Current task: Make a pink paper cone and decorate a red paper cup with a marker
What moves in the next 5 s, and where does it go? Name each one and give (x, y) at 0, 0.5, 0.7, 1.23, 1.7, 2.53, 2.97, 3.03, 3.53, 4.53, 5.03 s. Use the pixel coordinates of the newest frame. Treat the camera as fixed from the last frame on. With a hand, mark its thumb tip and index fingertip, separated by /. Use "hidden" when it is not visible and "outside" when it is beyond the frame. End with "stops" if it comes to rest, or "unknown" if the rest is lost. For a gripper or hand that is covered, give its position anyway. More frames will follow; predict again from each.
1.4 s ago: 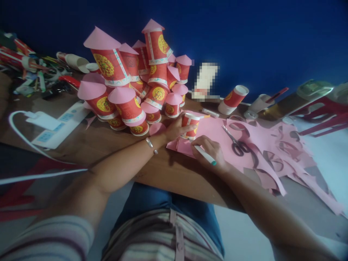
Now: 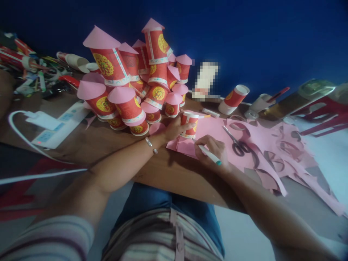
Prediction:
red paper cup with gold emblem: (189, 125) (189, 125) (189, 125) (188, 120) (187, 132) (191, 130) (195, 124) (196, 125) (196, 127) (193, 123) (194, 130)
white marker with green end: (210, 155) (209, 155) (210, 156) (207, 146) (206, 145) (204, 138) (214, 136) (214, 136) (211, 137) (212, 136) (222, 128)
left hand: (198, 124)/(193, 121) (196, 123)/(193, 120) (195, 123)/(193, 119) (188, 115)/(191, 117) (195, 122)/(195, 117) (194, 117)/(198, 108) (196, 126)/(195, 114) (195, 125)/(197, 116) (195, 134)/(204, 122) (197, 129)/(195, 114) (199, 140)/(199, 124)
right hand: (197, 145)/(196, 146) (197, 144)/(195, 146) (196, 145)/(195, 146) (200, 140)/(197, 135) (199, 139)/(196, 136) (192, 140)/(199, 125) (201, 134)/(208, 124) (201, 134)/(208, 125) (198, 136)/(205, 126) (203, 133)/(206, 126) (213, 121)/(209, 120)

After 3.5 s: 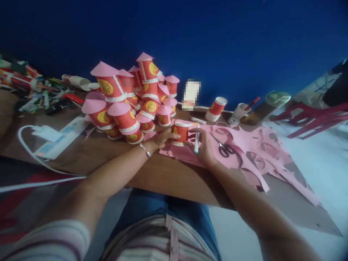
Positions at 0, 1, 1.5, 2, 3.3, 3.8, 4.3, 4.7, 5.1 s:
white marker with green end: (197, 141) (198, 140) (206, 133) (198, 123) hidden (201, 126) (197, 126) stops
left hand: (182, 138)/(190, 129) (184, 135)/(183, 122) (187, 144)/(186, 130) (175, 119)/(181, 126) (176, 131)/(177, 131) (179, 126)/(180, 124) (182, 126)/(181, 126) (182, 127)/(181, 127) (183, 129)/(181, 129)
right hand: (185, 140)/(191, 132) (190, 138)/(193, 132) (197, 127)/(195, 127) (198, 125)/(191, 121) unknown

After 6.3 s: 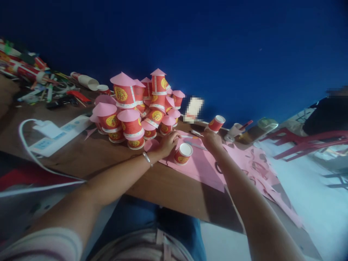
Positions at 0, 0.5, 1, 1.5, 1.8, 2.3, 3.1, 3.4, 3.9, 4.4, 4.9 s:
clear glue tube with white end: (197, 133) (185, 133) (195, 133) (188, 136) (187, 135) (187, 137) (189, 135) (207, 135) (203, 142) stops
left hand: (176, 139)/(179, 139) (182, 137)/(181, 128) (180, 136)/(178, 137) (184, 138)/(183, 132) (183, 136)/(182, 134) (184, 137)/(183, 136) (183, 137)/(184, 131) (185, 150)/(189, 136) (188, 158)/(188, 144) stops
right hand: (200, 135)/(200, 138) (190, 135)/(187, 133) (197, 135)/(195, 136) (192, 137)/(191, 138) (191, 138)/(190, 138) (194, 135)/(191, 145) (193, 136)/(193, 138) (209, 131)/(209, 133) (198, 142)/(202, 137) (196, 142)/(198, 143) (195, 144)/(198, 144)

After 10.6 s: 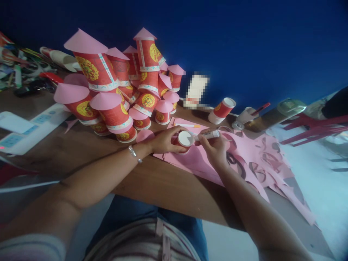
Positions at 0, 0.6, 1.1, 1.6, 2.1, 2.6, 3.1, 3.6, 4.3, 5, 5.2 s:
clear glue tube with white end: (208, 136) (207, 136) (209, 134) (209, 135) (205, 136) (206, 138) (206, 138) (206, 138) (205, 139) (206, 142) (205, 144)
right hand: (198, 134)/(202, 135) (196, 135)/(201, 135) (203, 131)/(205, 132) (204, 133)/(205, 135) (199, 137)/(200, 137) (199, 137)/(200, 136) (199, 137)/(201, 136) (197, 138)/(201, 137) (196, 139)/(199, 139) (195, 141)/(200, 141) (194, 143)/(199, 142)

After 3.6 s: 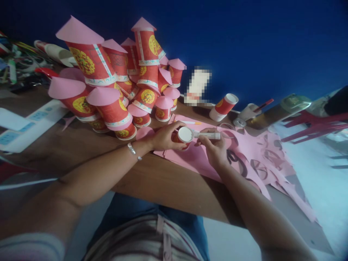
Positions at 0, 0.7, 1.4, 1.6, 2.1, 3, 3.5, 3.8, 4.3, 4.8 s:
clear glue tube with white end: (207, 136) (207, 136) (207, 139) (206, 142) (204, 144) (205, 143) (205, 142) (205, 141) (205, 140) (206, 136)
right hand: (199, 135)/(202, 134) (197, 136)/(200, 136) (197, 139)/(201, 138) (195, 140)/(200, 140) (195, 143)/(198, 143) (194, 142)/(198, 141) (195, 142)/(199, 140) (195, 141)/(199, 140) (196, 140)/(200, 139) (198, 136)/(201, 135)

